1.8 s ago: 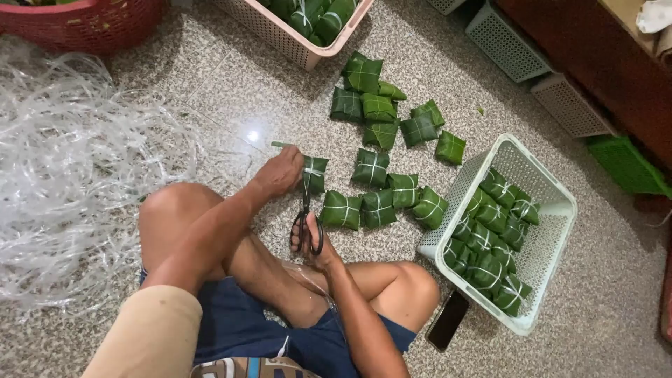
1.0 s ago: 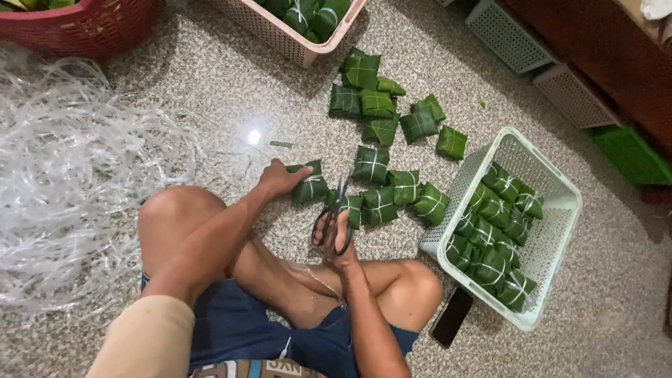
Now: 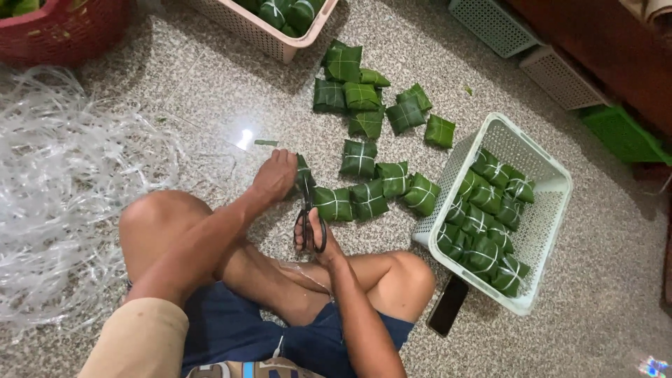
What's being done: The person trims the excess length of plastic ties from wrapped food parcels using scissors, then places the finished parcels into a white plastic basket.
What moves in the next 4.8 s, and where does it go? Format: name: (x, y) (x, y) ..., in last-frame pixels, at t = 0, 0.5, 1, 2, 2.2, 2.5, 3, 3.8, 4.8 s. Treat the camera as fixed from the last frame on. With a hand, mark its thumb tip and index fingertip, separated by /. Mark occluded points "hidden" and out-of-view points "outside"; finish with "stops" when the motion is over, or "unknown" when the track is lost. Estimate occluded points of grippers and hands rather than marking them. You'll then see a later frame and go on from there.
black-handled scissors: (308, 210) (307, 204) (327, 207) (303, 199) (300, 202) (298, 194) (316, 193) (309, 199) (303, 193)
left hand: (292, 168)/(287, 162) (298, 185)/(292, 179) (305, 181)/(295, 164) (288, 160)/(290, 160) (288, 158)/(288, 157) (281, 160)/(279, 153) (288, 159)/(281, 157) (294, 173)/(284, 161) (292, 179)/(286, 175)
right hand: (314, 205)/(299, 223) (314, 196)/(300, 216) (331, 206)/(316, 215) (309, 198)/(297, 216) (307, 196)/(294, 215) (306, 189)/(292, 208) (316, 192)/(308, 204) (314, 196)/(303, 215) (309, 185)/(295, 208)

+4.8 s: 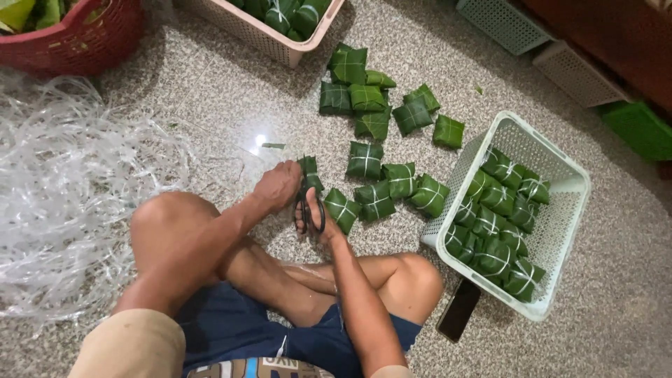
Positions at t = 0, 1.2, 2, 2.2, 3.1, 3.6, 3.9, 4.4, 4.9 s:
black-handled scissors: (306, 194) outside hidden hidden hidden hidden hidden hidden hidden
dark green leaf parcel with white tie: (309, 175) (335, 161) stops
dark green leaf parcel: (334, 98) (334, 98) (334, 98) (334, 103) (286, 156) (286, 156) (286, 156) (291, 149) (305, 176)
light green leaf parcel: (368, 98) (368, 98) (368, 98) (368, 98) (369, 87) (294, 143) (295, 144) (297, 125) (318, 188)
clear plastic tie strip: (318, 276) (318, 276) (419, 223) (403, 205) (396, 171) (345, 182) (317, 156) (297, 138) (306, 217)
left hand: (295, 181)/(289, 177) (283, 220)/(279, 213) (288, 111)/(286, 100) (323, 126)/(320, 90) (350, 104)/(366, 89) (296, 137)/(299, 125) (299, 131)/(301, 125) (298, 122)/(281, 128) (320, 188)/(306, 159)
right hand: (312, 186)/(298, 210) (436, 353)/(448, 354) (462, 217)/(450, 214) (440, 211)/(427, 209) (418, 205)/(409, 205) (352, 186)/(343, 188) (309, 153)/(317, 151) (291, 133)/(305, 138) (322, 190)/(331, 175)

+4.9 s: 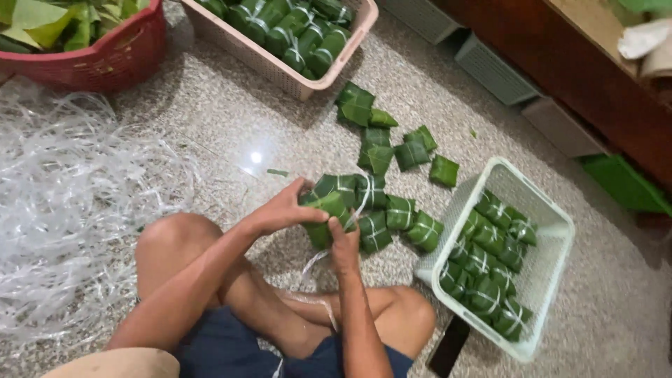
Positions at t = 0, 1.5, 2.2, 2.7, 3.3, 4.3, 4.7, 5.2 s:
dark green leaf parcel: (311, 200) hidden (321, 274) (319, 245) (317, 215) (301, 202) (294, 201) (296, 198)
light green leaf parcel: (328, 215) (312, 291) (320, 313) (305, 228) (291, 230) (285, 208) (278, 203) (282, 202)
clear plastic tie strip: (327, 250) (317, 288) (329, 284) (305, 221) (290, 228) (293, 204) (287, 201) (289, 198)
left hand: (328, 215)/(315, 185) (310, 290)/(320, 265) (313, 322)/(329, 271) (307, 226)/(297, 199) (297, 193)/(297, 198) (288, 172)/(291, 176) (286, 172)/(289, 177) (278, 170)/(282, 172)
right hand: (328, 216)/(337, 201) (318, 312)/(316, 300) (331, 278)/(340, 276) (315, 247)/(313, 244) (292, 251)/(311, 214) (277, 225)/(303, 201) (264, 219)/(292, 212) (272, 219)/(291, 211)

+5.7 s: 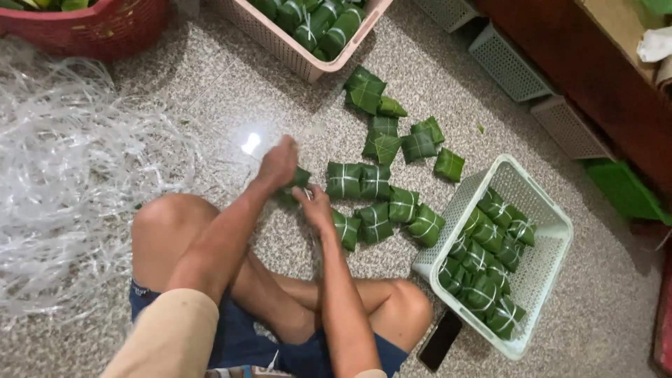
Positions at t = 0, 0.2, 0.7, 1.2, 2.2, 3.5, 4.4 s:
dark green leaf parcel: (298, 178) (284, 166) hidden hidden hidden hidden hidden
light green leaf parcel: (288, 194) (282, 181) (292, 189) (298, 204) (298, 200) (296, 197) (295, 204)
clear plastic tie strip: (297, 188) (284, 176) (288, 184) (306, 204) (303, 205) (296, 204) (289, 204)
left hand: (295, 151)/(294, 149) (268, 139)/(270, 142) (274, 159)/(275, 161) (302, 204)/(300, 201) (299, 196)/(304, 195) (298, 190)/(302, 191) (285, 192)/(281, 190)
right hand: (295, 190)/(300, 189) (307, 189)/(307, 184) (298, 196)/(297, 217) (306, 211)/(307, 221) (292, 217)/(301, 190) (300, 199)/(297, 188) (305, 206)/(299, 208)

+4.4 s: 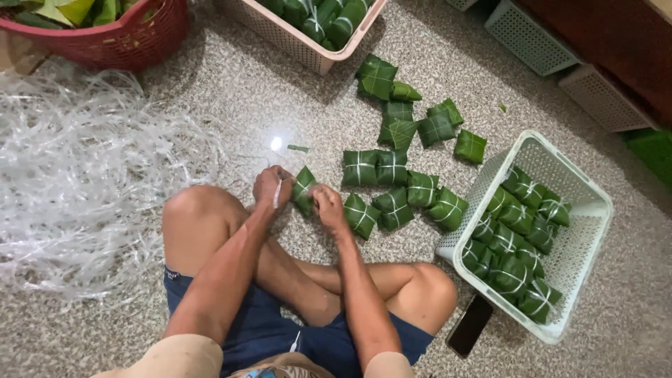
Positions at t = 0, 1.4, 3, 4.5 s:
clear plastic tie strip: (299, 191) (309, 187) (311, 187) (319, 174)
left hand: (294, 180)/(291, 179) (310, 189)/(308, 185) (296, 185)/(298, 186) (314, 200)/(317, 154)
right hand: (314, 192)/(308, 195) (309, 190)/(310, 184) (323, 182)/(324, 176) (454, 357)/(434, 356)

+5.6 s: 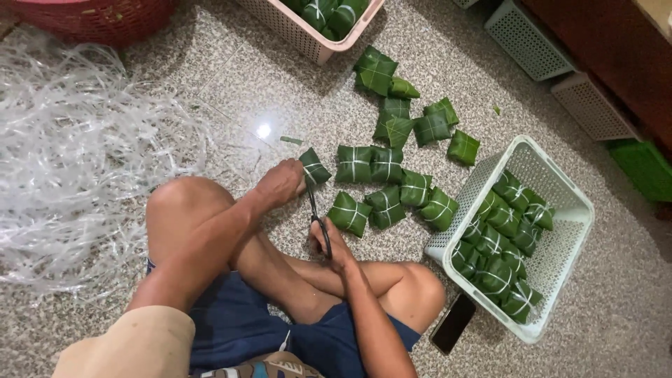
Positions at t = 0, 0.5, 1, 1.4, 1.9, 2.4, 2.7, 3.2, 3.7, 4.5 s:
black-handled scissors: (315, 217) (319, 202) (344, 213) (326, 217) (334, 213) (332, 213) (325, 218) (316, 199) (388, 203) (329, 210)
dark green leaf parcel: (313, 170) (318, 182) (316, 177) (314, 185) (317, 179) (315, 177) (316, 180) (321, 184) (314, 196) hidden
clear plastic tie strip: (312, 169) (317, 180) (316, 177) (316, 183) (319, 177) (316, 176) (316, 178) (321, 184) (319, 196) (304, 166)
left hand: (301, 182)/(293, 178) (307, 190)/(298, 185) (314, 195)/(314, 163) (310, 185)/(311, 170) (313, 197)/(314, 170) (307, 192)/(309, 183) (306, 182)/(305, 178) (311, 186)/(304, 183) (321, 204)/(314, 184) (287, 167)/(293, 158)
right hand: (313, 221)/(314, 233) (313, 212)/(309, 219) (353, 214)/(332, 225) (329, 217)/(318, 232) (336, 214)/(323, 227) (333, 214)/(323, 225) (326, 219)/(315, 233) (322, 199)/(307, 221) (406, 219)/(364, 215) (337, 209)/(320, 226)

